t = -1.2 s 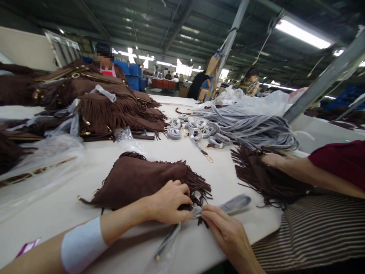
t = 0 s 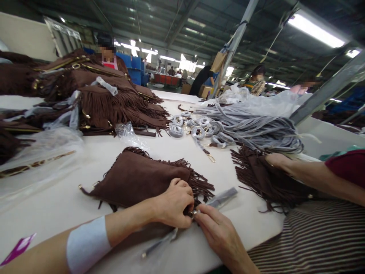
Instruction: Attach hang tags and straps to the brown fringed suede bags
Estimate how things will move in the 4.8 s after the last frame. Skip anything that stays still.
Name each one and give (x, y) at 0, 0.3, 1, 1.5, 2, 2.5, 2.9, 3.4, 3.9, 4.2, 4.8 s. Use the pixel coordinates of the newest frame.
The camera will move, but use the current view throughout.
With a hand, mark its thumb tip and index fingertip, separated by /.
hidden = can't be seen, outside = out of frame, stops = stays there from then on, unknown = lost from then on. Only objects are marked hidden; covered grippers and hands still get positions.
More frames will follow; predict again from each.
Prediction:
brown fringed suede bag: (147, 180) (145, 179) (142, 181) stops
kraft paper hang tag with string: hidden hidden (205, 254) (202, 257) (204, 257) (200, 264) (198, 267) hidden hidden hidden (205, 263)
left hand: (187, 221)/(188, 215) (188, 220)/(189, 217) (184, 212)/(186, 211) (184, 214)/(185, 211) (185, 212)/(186, 212) (182, 213)/(185, 213) (179, 210)/(182, 220) (179, 213)/(180, 219) (177, 219)/(183, 221) (180, 217)/(182, 221) (174, 216)/(177, 227)
right hand: (203, 217)/(193, 217) (204, 228)/(202, 239) (201, 216)/(199, 221) (196, 212)/(199, 228) (195, 209)/(195, 222) (193, 213)/(189, 216) (187, 221)/(185, 224) (186, 222)/(183, 221) (187, 223)/(185, 227) (188, 227)/(183, 229) (182, 219)/(178, 226)

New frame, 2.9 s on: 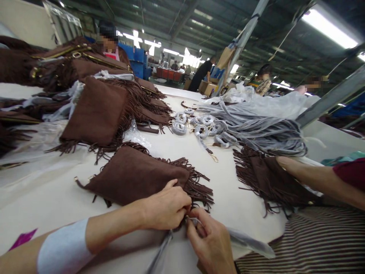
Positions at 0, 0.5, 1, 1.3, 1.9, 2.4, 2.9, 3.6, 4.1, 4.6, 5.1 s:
kraft paper hang tag with string: (201, 267) hidden hidden hidden (209, 265) (210, 255) (212, 264) (210, 259) (205, 259) (203, 255) (196, 245)
left hand: (183, 210)/(185, 221) (182, 212)/(183, 219) (181, 218)/(186, 221) (183, 217)/(186, 221) (178, 216)/(181, 227) (178, 217)/(184, 227) (177, 217)/(184, 226) (178, 216)/(182, 226) (176, 215)/(185, 217) (182, 197)/(182, 201) (185, 189)/(183, 193)
right hand: (190, 220)/(187, 224) (189, 221)/(185, 220) (190, 223)/(188, 227) (191, 228)/(187, 229) (186, 218)/(181, 226) (183, 218)/(183, 227) (188, 220)/(184, 225) (185, 222)/(182, 226) (197, 209)/(193, 215) (192, 211)/(189, 211) (183, 200)/(184, 208)

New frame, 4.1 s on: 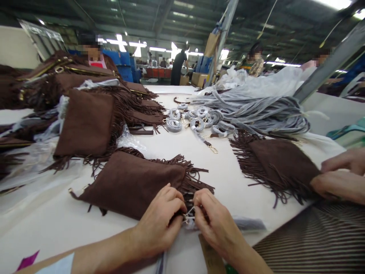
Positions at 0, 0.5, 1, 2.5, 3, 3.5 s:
brown fringed suede bag: (140, 184) (130, 185) stops
kraft paper hang tag with string: (212, 257) (209, 253) (199, 244) hidden hidden (196, 237)
left hand: (177, 215)/(187, 217) (181, 197)/(182, 200) (183, 188)/(182, 192) (182, 208)/(185, 207) unknown
right hand: (198, 207)/(195, 213) (194, 209)/(192, 209) (182, 199)/(185, 207) (185, 196)/(188, 189) (98, 103)/(87, 104) unknown

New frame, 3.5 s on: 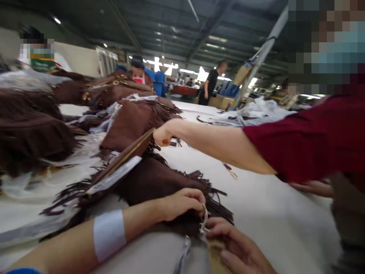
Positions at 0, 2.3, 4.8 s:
brown fringed suede bag: (114, 171) (127, 175) hidden
left hand: (208, 215)/(205, 211) (133, 193)/(139, 177) unknown

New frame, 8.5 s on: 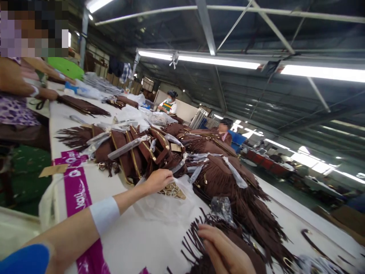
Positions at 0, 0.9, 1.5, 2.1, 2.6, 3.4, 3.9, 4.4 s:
kraft paper hang tag with string: hidden (181, 194) (180, 195) (209, 192) outside hidden hidden hidden
left hand: (174, 177)/(171, 182) (170, 174)/(167, 179) (170, 176)/(166, 180) (187, 188)/(193, 185) outside outside outside outside
right hand: (204, 249)/(195, 239) (162, 187)/(159, 181) (162, 189)/(157, 182) (208, 190)/(202, 189) outside unknown

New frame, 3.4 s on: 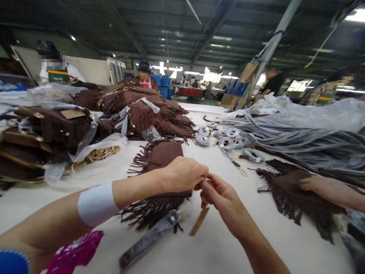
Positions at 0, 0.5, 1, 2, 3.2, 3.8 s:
brown fringed suede bag: (160, 171) (160, 171) (160, 171) (169, 170) (164, 168) (165, 168)
kraft paper hang tag with string: (199, 221) (216, 224) (224, 225) (214, 227) hidden hidden
left hand: (201, 179)/(198, 181) (199, 183)/(195, 188) (200, 189)/(193, 195) (181, 198)/(178, 195) (180, 193)/(173, 195) (180, 195)/(175, 195)
right hand: (201, 181)/(195, 177) (206, 187)/(205, 195) (203, 191)/(200, 193) (195, 195)/(196, 205) (186, 198)/(186, 206) (185, 199)/(187, 207)

